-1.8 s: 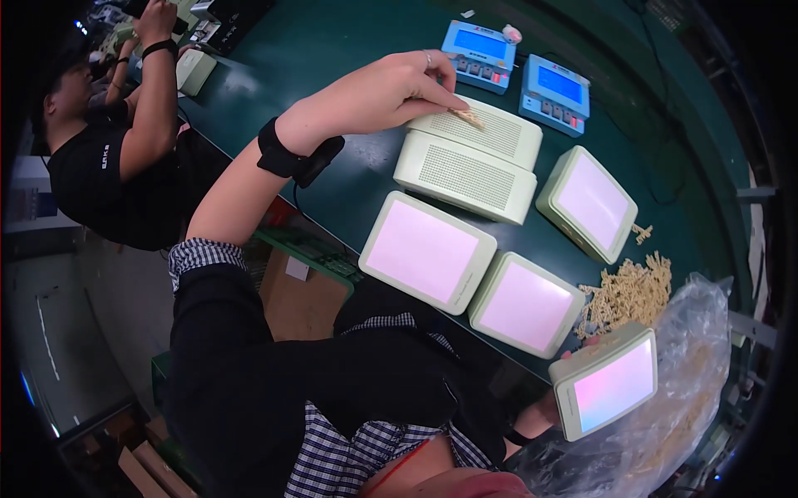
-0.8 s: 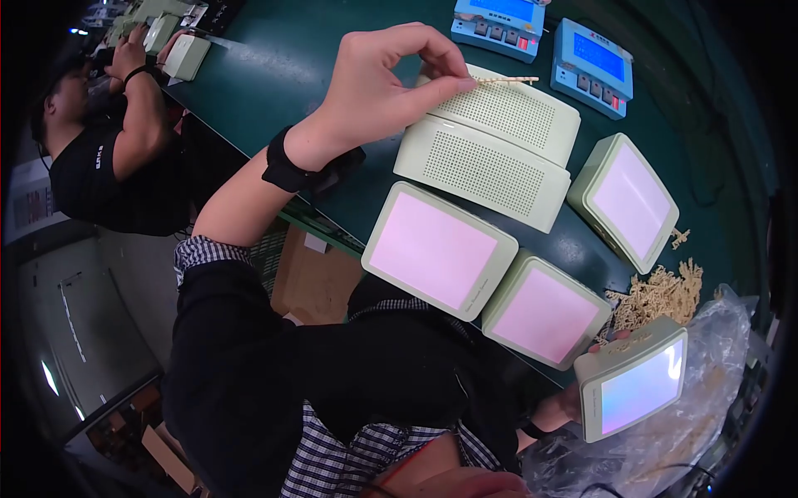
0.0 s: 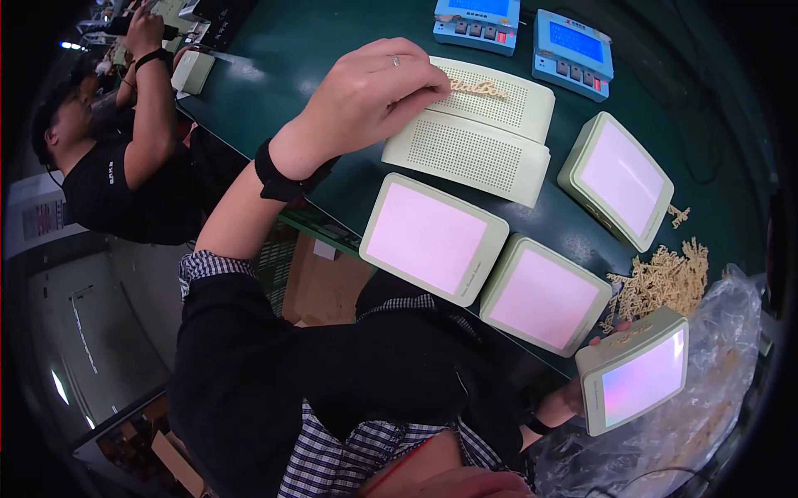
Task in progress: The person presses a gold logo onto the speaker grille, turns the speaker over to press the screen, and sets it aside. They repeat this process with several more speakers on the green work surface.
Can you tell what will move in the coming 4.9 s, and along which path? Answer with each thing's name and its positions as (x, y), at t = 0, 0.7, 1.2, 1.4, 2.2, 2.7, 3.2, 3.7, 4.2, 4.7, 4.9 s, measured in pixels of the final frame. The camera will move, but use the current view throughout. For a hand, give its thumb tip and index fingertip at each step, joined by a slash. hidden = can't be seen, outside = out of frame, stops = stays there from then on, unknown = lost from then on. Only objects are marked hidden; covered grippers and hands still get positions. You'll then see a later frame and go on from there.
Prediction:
pale green speaker: (633, 371) (628, 383) (623, 380) (622, 379) (616, 375) (615, 384) (606, 406) (618, 407) (616, 362) (628, 370) (625, 380)
gold script logo: (475, 88) (473, 86) (473, 91) (473, 90) (472, 85) (466, 80) (454, 71) (474, 98) stops
gold script logo: hidden hidden hidden hidden hidden hidden hidden hidden (653, 255) (466, 105) (464, 133)
left hand: (441, 99)/(442, 85) (436, 78)/(434, 68) (438, 95)/(445, 80) (440, 93)/(450, 77) (496, 99)/(486, 64) (487, 91)/(463, 61) (464, 66)/(455, 45) (610, 282)/(620, 253) (644, 266)/(645, 254) (449, 109)/(461, 95) (436, 133)/(455, 121)

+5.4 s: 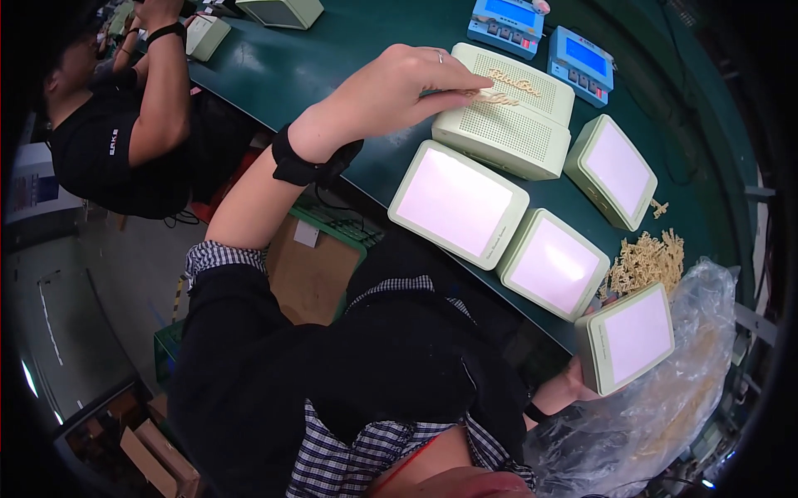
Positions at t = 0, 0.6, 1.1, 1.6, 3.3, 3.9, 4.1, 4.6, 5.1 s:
pale green speaker: (612, 172) (612, 172) (612, 172) (612, 172) (626, 172) (674, 344) (619, 342) (593, 321) (541, 329)
pale green speaker: (626, 339) (636, 346) (643, 351) (744, 310) (750, 260) stops
gold script logo: (494, 98) (511, 116) (514, 132) (519, 141) stops
left hand: (467, 101)/(491, 91) (478, 115)/(492, 105) (465, 143)/(490, 127) (490, 164)/(534, 118) (485, 193)/(528, 142) (478, 174)/(506, 125) (489, 172)/(512, 125) (523, 348)/(589, 251) (502, 348)/(579, 250)

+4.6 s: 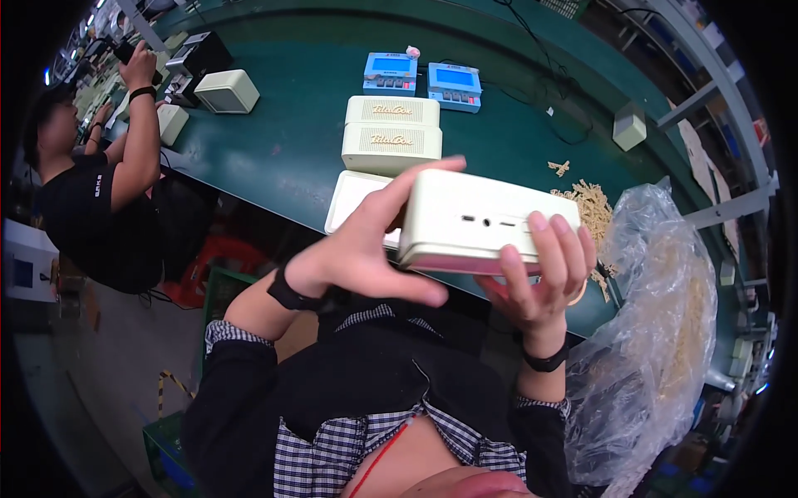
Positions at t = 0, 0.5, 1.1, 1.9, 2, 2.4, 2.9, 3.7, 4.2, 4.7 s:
pale green speaker: (391, 147) (391, 147) (391, 147) (391, 147) (391, 147) (391, 147) (391, 147) (402, 160) (300, 160) (302, 163)
pale green speaker: (489, 224) (452, 255) (561, 280) (564, 283) (566, 281) (555, 276) (551, 279) (565, 288) (558, 276) (564, 286)
left hand: (440, 265)/(450, 171) (417, 262)/(450, 179) (369, 145)/(332, 93) (391, 142)/(339, 88) (392, 142)/(342, 83) (402, 142)/(353, 83) (405, 145)/(354, 88) (386, 167)/(414, 128) (266, 189)/(270, 162) (311, 179)/(301, 144)
right hand: (475, 268)/(514, 242) (523, 281)/(462, 224) (577, 282)/(541, 240) (584, 285)/(552, 241) (588, 289)/(558, 240) (586, 278)/(554, 232) (574, 276)/(538, 233) (598, 299)/(567, 244) (585, 286)/(554, 235) (586, 299)/(566, 248)

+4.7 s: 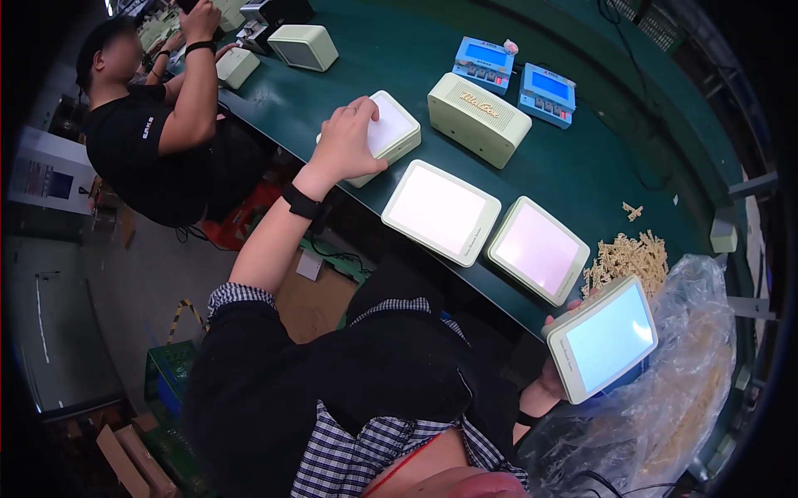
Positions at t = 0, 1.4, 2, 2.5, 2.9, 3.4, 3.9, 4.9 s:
pale green speaker: (479, 118) (479, 118) (536, 152) (516, 148) (497, 140) (500, 144) (489, 139) (500, 137)
pale green speaker: (539, 249) (539, 249) (539, 249) (539, 249) (539, 249) (539, 249) (539, 249) (561, 227)
pale green speaker: (602, 339) (611, 349) (610, 371) (659, 335) (703, 292) (717, 185) (717, 216) (717, 216)
left hand: (378, 155)/(375, 117) (392, 152)/(390, 101) (500, 146)/(531, 144) (534, 161)/(518, 98) (492, 167)/(524, 117) (491, 177)/(526, 122) (497, 174)/(520, 116) (432, 255)/(477, 198)
right hand: (619, 361)/(618, 303) (625, 375)/(626, 318) (615, 408)/(632, 355) unknown

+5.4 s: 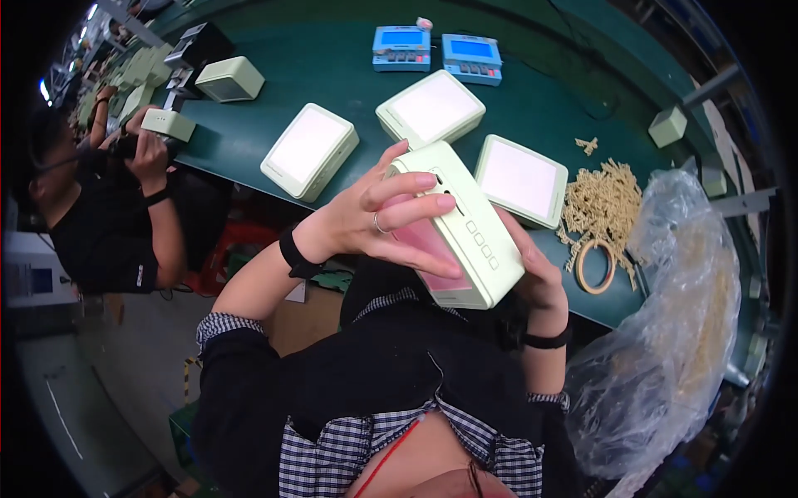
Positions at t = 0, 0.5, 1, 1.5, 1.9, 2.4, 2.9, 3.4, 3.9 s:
pale green speaker: (309, 151) (309, 151) (358, 203) (459, 183) (459, 191) stops
pale green speaker: (451, 227) (483, 219) (555, 232) (557, 234) (557, 227) (551, 223) (580, 255) (579, 262) (607, 297)
pale green speaker: (229, 80) (229, 80) (229, 80) (229, 80) (229, 80) (229, 80) (229, 80) (285, 100) (367, 154)
pale green speaker: (167, 124) (167, 124) (167, 124) (167, 124) (222, 91) (248, 75) (266, 95) (294, 124) (367, 197)
left hand: (426, 231)/(461, 273) (397, 197)/(423, 134) (347, 243)/(363, 190) (453, 205)/(445, 155) (281, 50)/(240, 38) (261, 72)/(205, 91) (268, 24)/(214, 60) (285, 128)/(304, 70) (342, 225)/(411, 180)
right hand: (515, 247)/(483, 197) (535, 248)/(494, 203) (605, 257)/(537, 192) (600, 263)/(559, 196) (605, 265)/(560, 191) (603, 260)/(561, 184) (609, 267)/(571, 211) (614, 283)/(593, 228) (625, 325)/(614, 261)

